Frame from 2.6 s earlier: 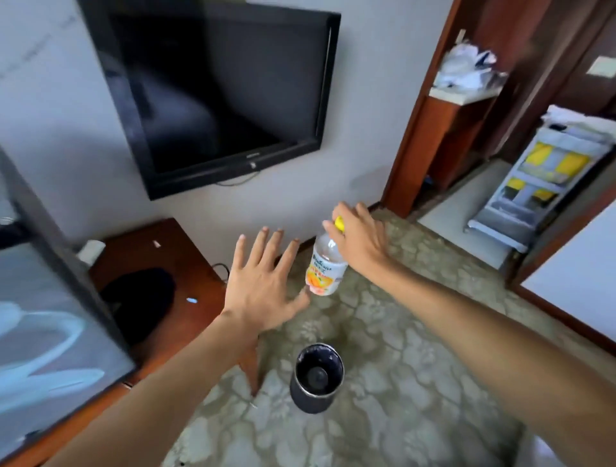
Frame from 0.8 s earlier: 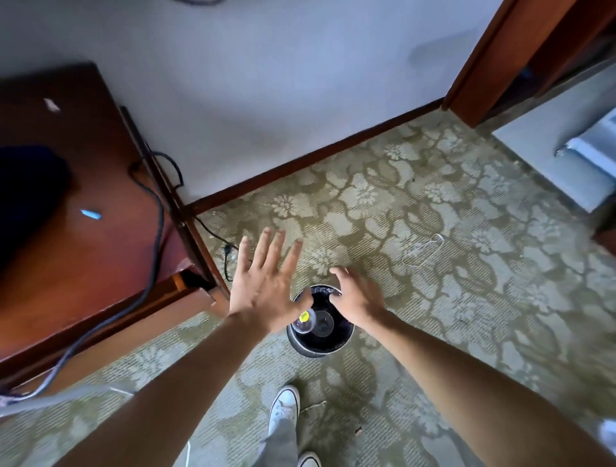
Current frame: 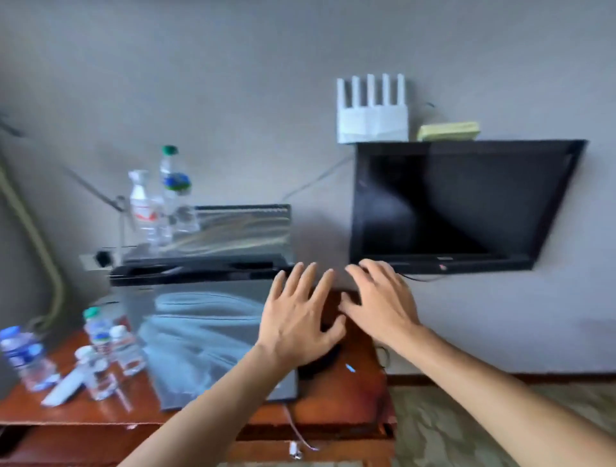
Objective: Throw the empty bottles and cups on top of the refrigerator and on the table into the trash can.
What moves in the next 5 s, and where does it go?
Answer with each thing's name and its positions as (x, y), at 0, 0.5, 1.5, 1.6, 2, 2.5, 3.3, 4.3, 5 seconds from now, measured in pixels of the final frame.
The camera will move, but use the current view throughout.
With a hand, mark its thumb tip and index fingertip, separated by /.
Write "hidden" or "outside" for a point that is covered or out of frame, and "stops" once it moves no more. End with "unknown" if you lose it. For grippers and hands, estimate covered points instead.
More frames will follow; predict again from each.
white-capped bottle with red label: (147, 209) (147, 209) (321, 225) (372, 249) (506, 397) outside outside hidden hidden
left hand: (341, 320)/(327, 273) (119, 250)/(107, 213) (305, 295)/(301, 256) (354, 307)/(348, 266) (491, 394)/(475, 348) (484, 443)/(475, 405) (479, 462)/(469, 423) (355, 295)/(338, 251) (97, 251)/(87, 222)
right hand: (345, 297)/(351, 274) (137, 208)/(143, 184) (327, 202)/(330, 195) (382, 228)/(384, 223) (521, 383)/(522, 376) outside outside (361, 267)/(362, 238) (163, 166)/(170, 134)

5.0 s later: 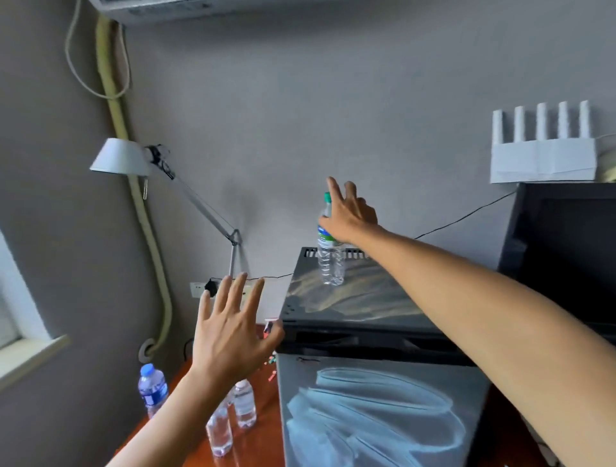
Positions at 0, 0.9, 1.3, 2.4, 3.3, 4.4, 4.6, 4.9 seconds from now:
green-capped water bottle: (330, 241) outside outside outside hidden hidden hidden hidden
left hand: (278, 321)/(260, 281) outside outside outside outside outside/(84, 424) (142, 416)/(131, 382) (142, 399)/(128, 373)
right hand: (324, 216)/(332, 180) outside outside outside outside (194, 400)/(208, 378) (206, 364)/(210, 348) (214, 365)/(214, 361)

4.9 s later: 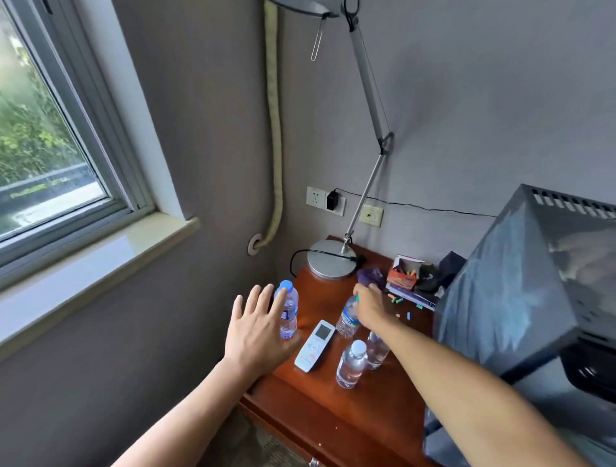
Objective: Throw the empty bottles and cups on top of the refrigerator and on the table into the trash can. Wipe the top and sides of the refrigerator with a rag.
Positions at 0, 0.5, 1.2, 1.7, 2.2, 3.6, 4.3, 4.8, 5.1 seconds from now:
green-capped water bottle: (350, 316) (370, 294) outside hidden outside hidden hidden hidden hidden
left hand: (301, 333)/(281, 295) (343, 363)/(331, 304) unknown
right hand: (357, 302)/(354, 297) (396, 296)/(395, 280) unknown

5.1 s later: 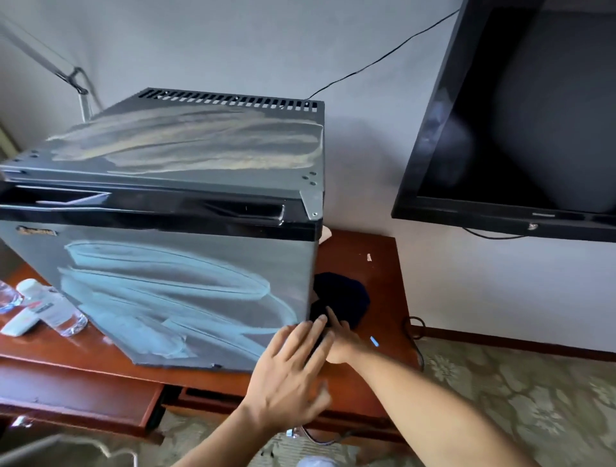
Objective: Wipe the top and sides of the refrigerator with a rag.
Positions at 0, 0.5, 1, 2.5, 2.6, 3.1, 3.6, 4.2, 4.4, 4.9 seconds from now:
blue rag: (340, 299) (334, 313) (333, 283) (197, 311) (168, 275) (320, 156) (282, 168) (315, 138) (314, 116) (305, 162)
left hand: (320, 390)/(328, 337) (308, 374)/(311, 327) (353, 369)/(300, 246) (150, 301)/(167, 270) (181, 294)/(217, 277) (317, 258)/(294, 185) (241, 227)/(242, 184) stops
right hand: (318, 346)/(313, 321) (335, 306)/(343, 303) (296, 99)/(340, 55) outside/(93, 177) outside/(120, 209) (288, 88)/(297, 86) (243, 168)/(280, 144) (285, 125)/(305, 123) (293, 104)/(311, 105) (265, 159)/(289, 160)

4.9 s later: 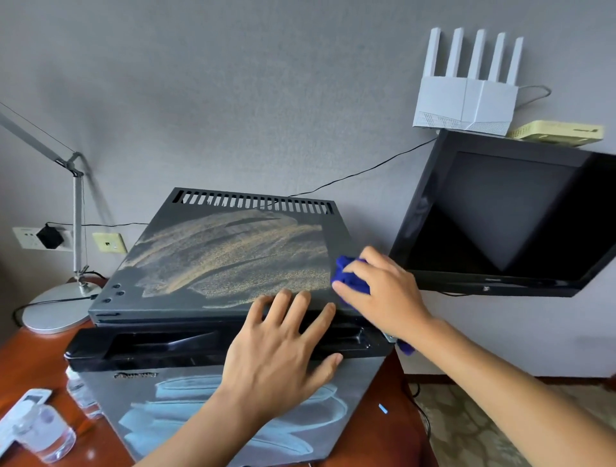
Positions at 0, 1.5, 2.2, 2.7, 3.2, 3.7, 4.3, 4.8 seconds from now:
blue rag: (352, 275) (341, 272) (326, 233) (329, 251) (317, 209) (330, 289) (309, 201) (316, 265)
left hand: (333, 351)/(320, 304) (322, 348)/(293, 312) (325, 357)/(278, 328) (326, 355)/(280, 330) (326, 356)/(277, 330) (313, 359)/(273, 332) (271, 357)/(230, 330) (247, 358)/(205, 337)
right hand: (335, 284)/(346, 279) (328, 277)/(332, 269) (316, 237)/(322, 235) (316, 256)/(320, 251) (310, 214)/(313, 212) (318, 303)/(317, 288) (298, 205)/(304, 201) (299, 280)/(302, 271)

